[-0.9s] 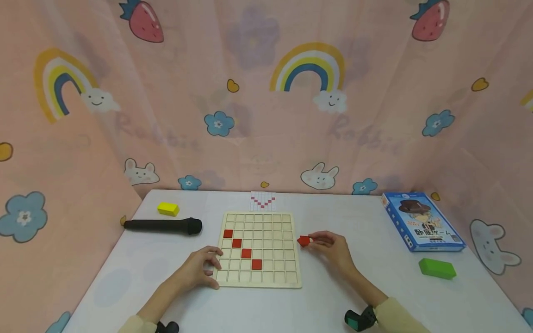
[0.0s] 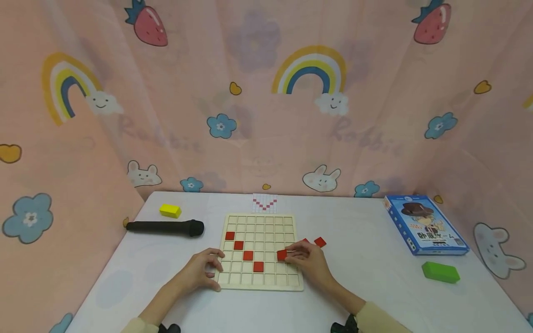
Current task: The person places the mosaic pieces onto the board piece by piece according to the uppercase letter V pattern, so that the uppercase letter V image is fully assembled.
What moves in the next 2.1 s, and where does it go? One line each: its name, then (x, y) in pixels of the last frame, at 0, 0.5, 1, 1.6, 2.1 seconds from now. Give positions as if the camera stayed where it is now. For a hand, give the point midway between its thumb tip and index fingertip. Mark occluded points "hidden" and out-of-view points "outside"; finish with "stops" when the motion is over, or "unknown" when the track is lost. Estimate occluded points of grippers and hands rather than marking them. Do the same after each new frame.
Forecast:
red square mosaic tile: (282, 255) (275, 256) (271, 256) stops
right hand: (293, 253) (286, 253) (283, 253) (295, 249) (328, 240)

